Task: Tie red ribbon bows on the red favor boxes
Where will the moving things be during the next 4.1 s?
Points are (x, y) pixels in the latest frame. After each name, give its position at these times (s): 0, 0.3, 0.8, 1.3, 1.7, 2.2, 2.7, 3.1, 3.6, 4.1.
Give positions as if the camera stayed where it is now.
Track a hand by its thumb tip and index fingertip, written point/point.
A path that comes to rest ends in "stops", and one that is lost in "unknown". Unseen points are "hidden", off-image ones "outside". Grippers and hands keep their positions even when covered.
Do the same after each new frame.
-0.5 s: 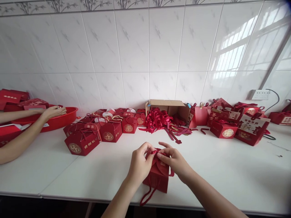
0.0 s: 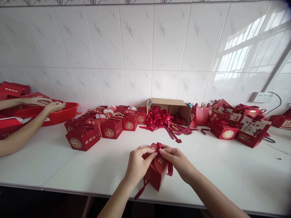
red satin ribbon bow: (159, 149) (160, 155) (159, 158) (163, 161) (163, 161) (163, 158) (162, 158) (162, 157) (162, 159) (163, 160)
left hand: (155, 153)/(157, 152) (154, 153)/(158, 154) (155, 153)/(158, 156) (152, 150)/(153, 152) (156, 156)/(154, 159) (161, 148)/(160, 155) (161, 153)/(158, 156) (163, 152)/(158, 156) (163, 158)/(153, 159) (164, 162)/(152, 159)
right hand: (160, 149)/(155, 157) (165, 157)/(161, 155) (165, 155)/(157, 152) (165, 161)/(155, 165) (165, 160)/(156, 165) (167, 152)/(162, 147) (171, 148)/(171, 150) (166, 152)/(167, 154) (168, 149)/(171, 154) (172, 150)/(171, 156)

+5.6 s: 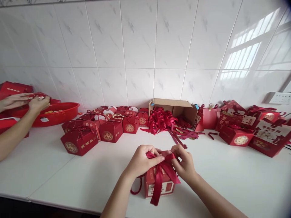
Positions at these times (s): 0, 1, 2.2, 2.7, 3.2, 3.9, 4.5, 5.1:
red favor box with cord handle: (160, 179) (161, 177) (243, 148) stops
red satin ribbon bow: (163, 161) (163, 158) (234, 139) (234, 139) hidden hidden hidden hidden
red favor box with gold emblem and cord: (80, 141) (80, 141) (80, 141) (80, 141) (79, 142) (107, 146) (133, 151) (141, 124)
left hand: (164, 158)/(159, 161) (164, 156)/(157, 158) (131, 132)/(135, 137) (111, 139)/(91, 133) (93, 143)/(67, 144) unknown
right hand: (169, 153)/(171, 156) (169, 149)/(171, 150) (233, 178)/(268, 174) (236, 184)/(245, 179) (188, 155)/(185, 145) (179, 145)/(179, 135) (180, 145)/(179, 137) (179, 145)/(177, 139)

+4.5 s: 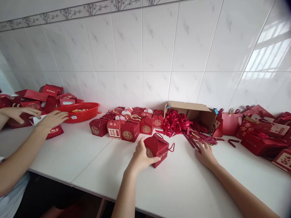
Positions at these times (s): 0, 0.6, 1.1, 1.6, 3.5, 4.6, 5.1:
red favor box with gold emblem and cord: (156, 150) (158, 125) (159, 126) (159, 126) (159, 126) hidden hidden
red favor box with white double-happiness label: (115, 128) (115, 128) (114, 128) (124, 133) (144, 142) (156, 138) (160, 135)
red favor box with round flaps and gold emblem: (130, 131) (130, 131) (129, 131) (139, 136) (162, 147) (172, 142) (177, 139)
dark red favor box with gold lettering: (99, 127) (99, 127) (99, 127) (99, 127) (98, 126) (140, 135) (143, 134)
left hand: (158, 157)/(144, 136) (164, 131)/(156, 124) (111, 127)/(104, 126) (122, 126)/(123, 127) (107, 131)/(89, 130) (145, 142)/(135, 136) (140, 131)/(131, 126)
right hand: (197, 149)/(195, 141) (196, 148)/(193, 142) (196, 148)/(194, 143) (197, 148)/(194, 142) (196, 149)/(194, 144) (177, 146)/(177, 138) (191, 140)/(190, 141)

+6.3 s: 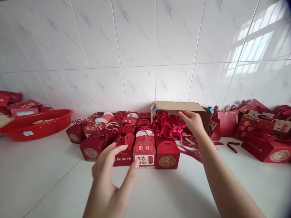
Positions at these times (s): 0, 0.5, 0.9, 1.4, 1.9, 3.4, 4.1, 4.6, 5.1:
red favor box with round flaps and gold emblem: (167, 154) (167, 154) (167, 155) (161, 190) (159, 185) (161, 192) (162, 189) (163, 186) (165, 186)
long red satin ribbon: (183, 130) (238, 118) (187, 160) (179, 179) (186, 183) (185, 192) (187, 193) (190, 186) (191, 187)
left hand: (136, 159)/(127, 147) (170, 200)/(164, 178) (171, 192)/(168, 198) (158, 202)/(146, 203) (156, 196)/(147, 166) (158, 169)/(159, 182) (159, 165)/(160, 173) (157, 165)/(159, 161) (160, 172)/(163, 163)
right hand: (178, 114)/(179, 120) (239, 109)/(227, 94) (171, 131)/(170, 134) (154, 160)/(163, 164) (153, 147)/(161, 155) (157, 177)/(158, 173) (164, 165)/(171, 173) (172, 161)/(181, 167) (173, 164)/(185, 171)

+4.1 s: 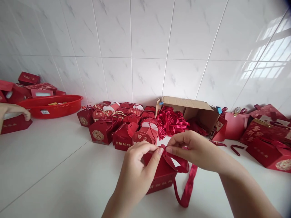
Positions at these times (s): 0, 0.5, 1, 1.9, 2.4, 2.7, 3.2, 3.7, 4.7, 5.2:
red favor box with round flaps and gold emblem: (161, 173) (162, 172) (164, 172) (164, 174) (162, 175) (161, 174) (159, 177) (164, 180) (166, 177) (165, 177)
long red satin ribbon: (186, 176) (188, 173) (190, 174) (186, 173) (186, 188) (181, 182) (175, 175) (176, 181) (183, 174) (180, 158)
left hand: (161, 150)/(162, 157) (159, 151)/(161, 149) (161, 158)/(164, 152) (160, 153)/(164, 158) (157, 156)/(155, 148) (156, 167)/(152, 156) (143, 154)/(144, 144) (151, 157)/(148, 147) (150, 160)/(155, 155) (129, 155)/(127, 160)
right hand: (167, 150)/(172, 159) (174, 149)/(182, 156) (174, 153)/(185, 160) (168, 152)/(170, 155) (174, 136)/(175, 141) unknown

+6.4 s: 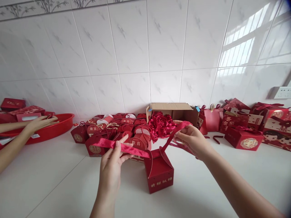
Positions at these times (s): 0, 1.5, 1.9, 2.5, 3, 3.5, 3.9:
red favor box with round flaps and gold emblem: (159, 172) (155, 157) (152, 160) (154, 161) (153, 161) (156, 163) (156, 163)
long red satin ribbon: (152, 154) (153, 142) (152, 144) (155, 147) (153, 148) (162, 127) (159, 129)
left hand: (121, 139)/(129, 139) (138, 108)/(136, 110) (141, 110)/(139, 113) (139, 107)/(138, 107) (137, 106)/(140, 107) (161, 126)/(162, 129) (161, 130)/(161, 133)
right hand: (175, 132)/(174, 125) (172, 110)/(170, 112) (176, 107)/(175, 110) (183, 103)/(183, 108) (183, 103)/(184, 109) (163, 118)/(159, 118) (159, 128)/(153, 125)

